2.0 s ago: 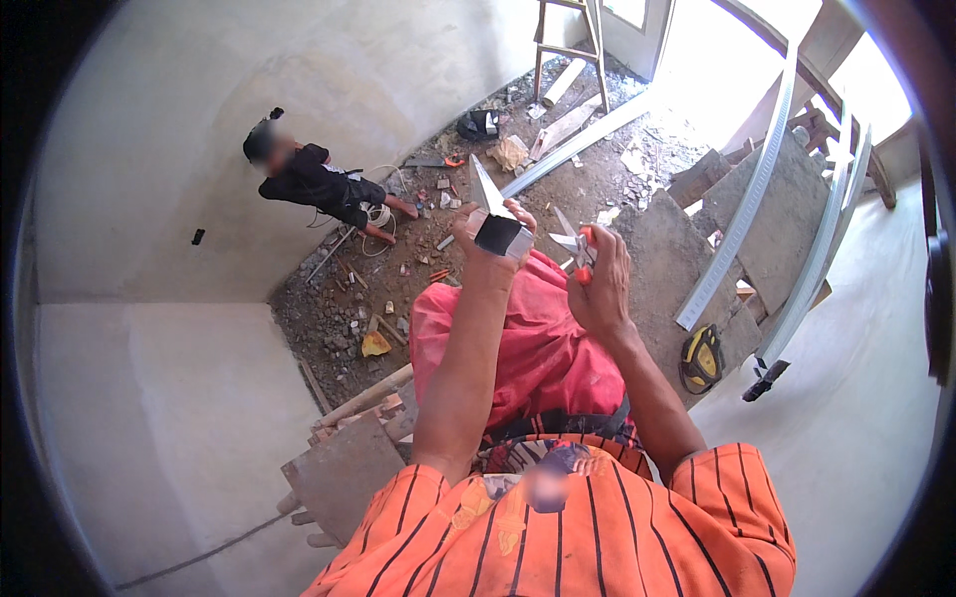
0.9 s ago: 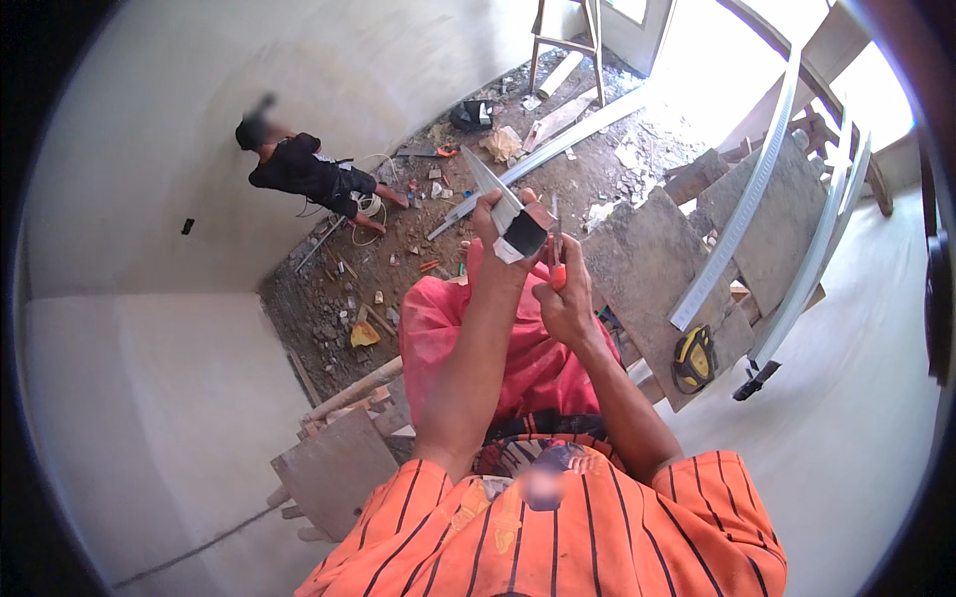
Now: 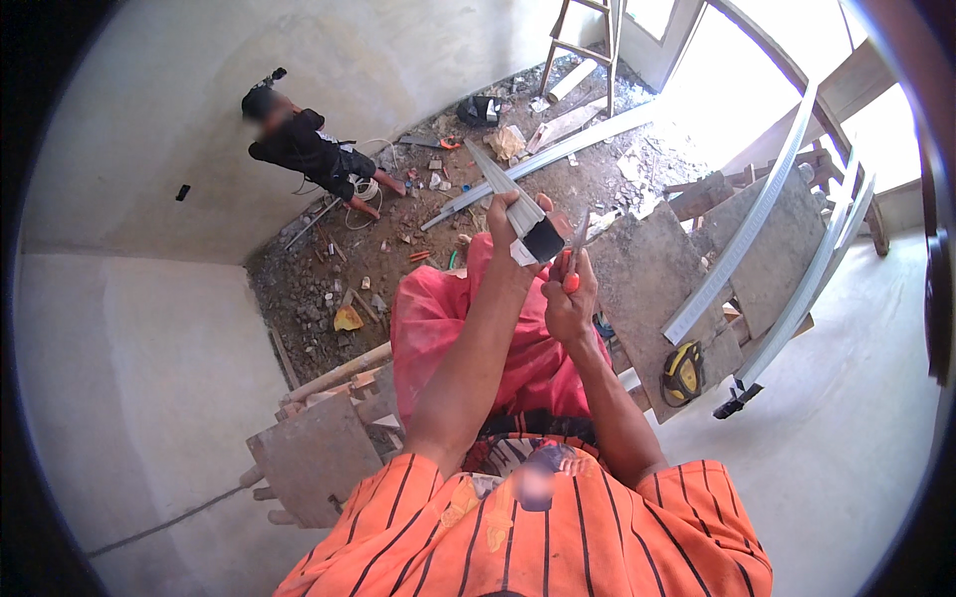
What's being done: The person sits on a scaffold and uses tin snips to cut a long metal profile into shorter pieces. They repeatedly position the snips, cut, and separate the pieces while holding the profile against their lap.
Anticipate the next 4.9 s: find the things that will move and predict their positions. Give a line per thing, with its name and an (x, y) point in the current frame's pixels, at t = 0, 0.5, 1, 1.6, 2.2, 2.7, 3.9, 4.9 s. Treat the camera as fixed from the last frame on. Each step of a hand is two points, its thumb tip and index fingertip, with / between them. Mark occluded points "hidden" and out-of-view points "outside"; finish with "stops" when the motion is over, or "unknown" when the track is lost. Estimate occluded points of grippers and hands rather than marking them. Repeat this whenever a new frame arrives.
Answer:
red-handled tin snips: (574, 260) (603, 270) (597, 286) (589, 291) (617, 272) (652, 273) (665, 263) (396, 225)
long square metal profile: (511, 196) (514, 201) (513, 210) (514, 207) (533, 191) (564, 188) (574, 191) (348, 295)
left hand: (514, 189)/(542, 195) (526, 199)/(540, 206) (525, 212)/(537, 217) (514, 204)/(527, 203) (553, 182)/(557, 191) (594, 182)/(602, 187) (612, 194)/(612, 199) (276, 358)/(336, 342)
right hand: (554, 283)/(559, 259) (606, 294)/(610, 257) (600, 312)/(596, 278) (585, 320)/(580, 281) (612, 289)/(626, 249) (644, 300)/(661, 256) (655, 282)/(661, 255) (399, 251)/(392, 213)

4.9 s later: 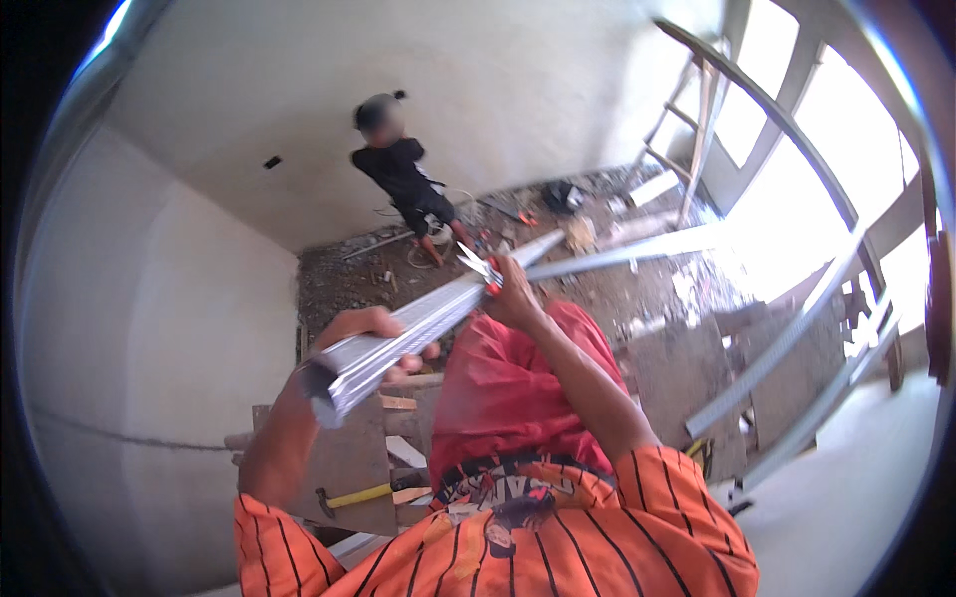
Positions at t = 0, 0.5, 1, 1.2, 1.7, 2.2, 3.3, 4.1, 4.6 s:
red-handled tin snips: (487, 272) (525, 125) (744, 143) (808, 182) (734, 242) (731, 235) (664, 283) (706, 318) hidden
long square metal profile: (441, 310) (479, 93) (677, 144) (666, 175) (608, 249) (609, 258) (630, 275) (672, 328) (700, 293)
left hand: (387, 327)/(435, 338) (349, 80)/(436, 75) (471, 231)/(488, 217) (406, 241)/(414, 227) (341, 285)/(354, 284) (207, 385)/(216, 376) (400, 375)/(404, 348) (502, 434)/(530, 419) (567, 434)/(582, 407)
right hand: (482, 294)/(487, 260) (477, 140)/(498, 119) (703, 121)/(708, 118) (778, 147)/(780, 145) (730, 219)/(725, 218) (727, 217)/(718, 213) (682, 265)/(656, 257) (723, 293)/(707, 288) (735, 268)/(714, 263)

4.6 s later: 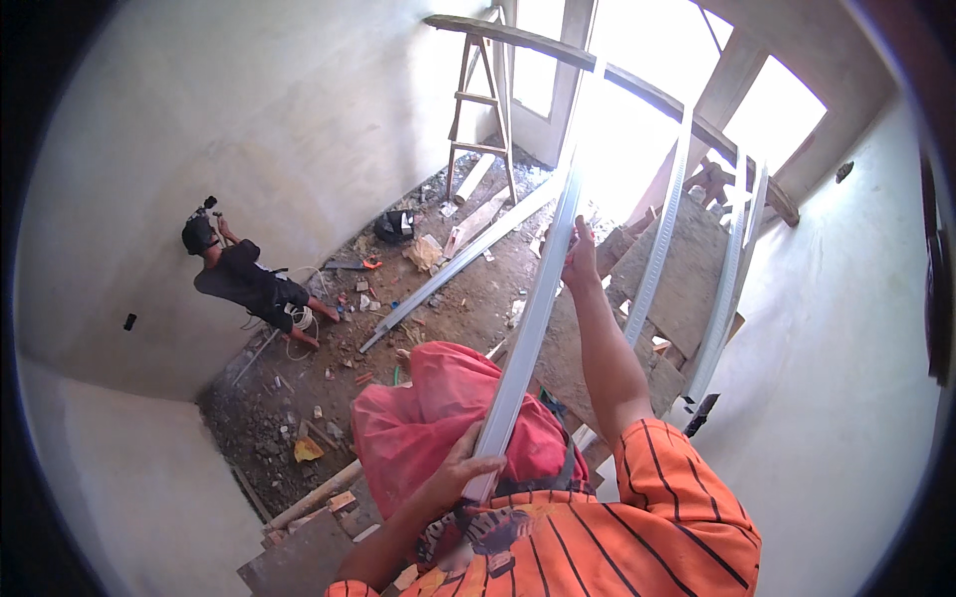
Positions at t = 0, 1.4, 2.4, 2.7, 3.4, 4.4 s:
long square metal profile: (554, 261) (621, 311) stops
left hand: (499, 459)/(499, 425) (615, 349)/(627, 361) stops
right hand: (581, 216)/(557, 222) (603, 468)/(598, 449) (602, 470)/(599, 447) (608, 470)/(605, 448) (601, 468)/(592, 446) (603, 462)/(589, 436)

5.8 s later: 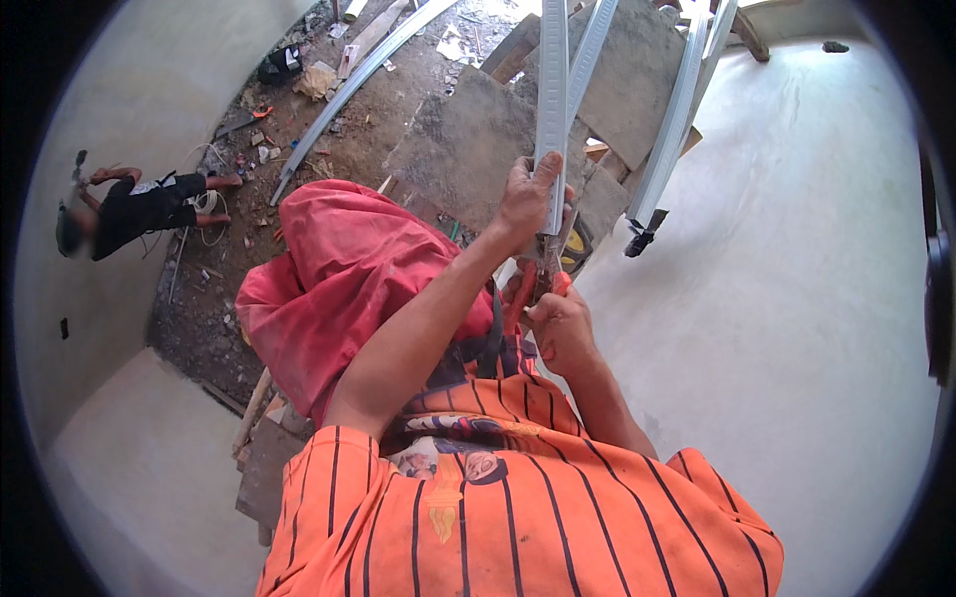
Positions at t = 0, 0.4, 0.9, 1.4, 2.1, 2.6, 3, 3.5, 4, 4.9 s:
red-handled tin snips: (544, 275) (545, 275) (546, 272) (527, 298) (515, 271) (526, 266) (530, 265) (528, 269) (527, 270) (514, 272)
long square metal profile: (553, 104) (560, 105) (557, 104) (543, 98) (523, 87) stops
left hand: (555, 152)/(550, 165) (563, 152)/(558, 165) (558, 150)/(554, 167) (558, 148)/(553, 152) (513, 105)/(531, 131) (522, 105)/(537, 128) (523, 108)/(534, 129) (520, 107)/(535, 130) (520, 106)/(536, 129) (511, 114)/(535, 134)
right hand: (533, 307)/(529, 286) (533, 311)/(519, 276) (532, 298)/(523, 273) (515, 331)/(504, 296) (502, 305)/(492, 265) (510, 300)/(502, 267) (517, 303)/(508, 258) (516, 304)/(505, 267) (514, 306)/(500, 272) (509, 302)/(487, 263)

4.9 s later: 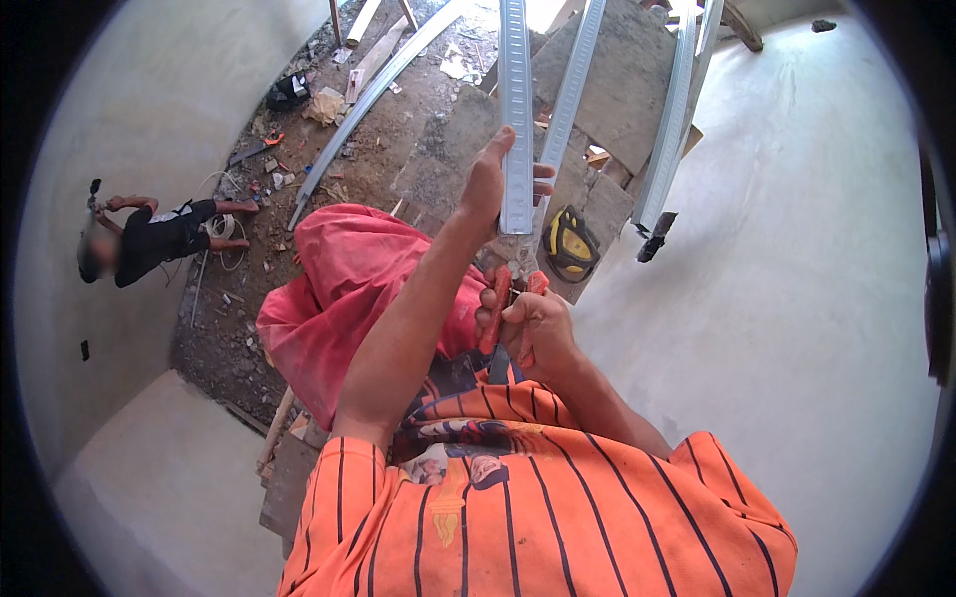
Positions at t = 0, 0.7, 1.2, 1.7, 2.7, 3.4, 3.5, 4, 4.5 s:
red-handled tin snips: (517, 284) (517, 279) (524, 275) (511, 280) (510, 287) (508, 318) (517, 307) (564, 253) (547, 203)
long square metal profile: (515, 104) (513, 102) (514, 102) (513, 105) (511, 104) (501, 72) (500, 50) (497, 64) (515, 76)
left hand: (504, 130)/(531, 147) (499, 129)/(525, 127) (502, 129)/(524, 128) (501, 132)/(524, 132) (493, 117)/(539, 131) (496, 127)/(521, 139) (491, 125)/(508, 147) (477, 119)/(521, 129) (514, 103)/(543, 130)
right hand: (513, 313)/(491, 276) (505, 309)/(494, 269) (510, 309)/(503, 273) (503, 310)/(493, 278) (500, 320)/(484, 283) (502, 355)/(491, 311) (506, 345)/(497, 304) (531, 269)/(541, 243) (531, 227)/(545, 175)

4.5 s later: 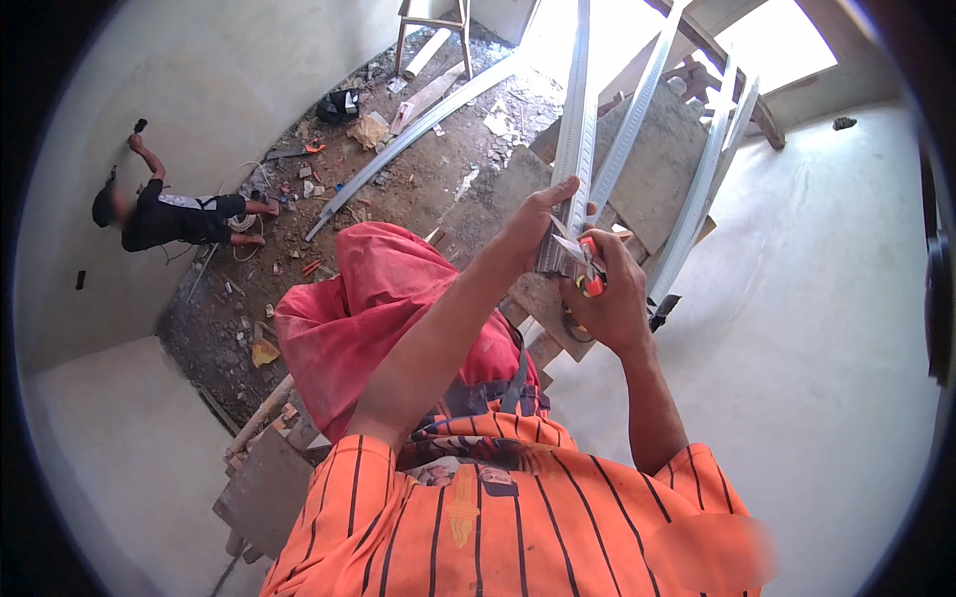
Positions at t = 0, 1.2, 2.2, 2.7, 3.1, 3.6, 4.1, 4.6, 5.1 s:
red-handled tin snips: (584, 261) (628, 260) (583, 276) (627, 269) (644, 267) (636, 249) (634, 250) (613, 228) (611, 228)
long square metal profile: (575, 149) (584, 160) (584, 157) (590, 159) (614, 112) (614, 104) (612, 108) (617, 87) (616, 89)
left hand: (570, 172)/(587, 200) (585, 203)/(591, 214) (597, 238)/(589, 240) (586, 187)/(596, 201) (612, 99)/(632, 129) (616, 94)/(630, 124) (611, 95)/(629, 125) (585, 68)/(651, 97) (595, 75)/(645, 101)
right hand: (565, 280)/(587, 237) (599, 293)/(616, 246) (576, 295)/(575, 259) (585, 286)/(588, 262) (608, 268)/(642, 236) (621, 249)/(650, 217) (608, 239)/(632, 219) (595, 241)/(626, 193) (589, 246)/(623, 191)

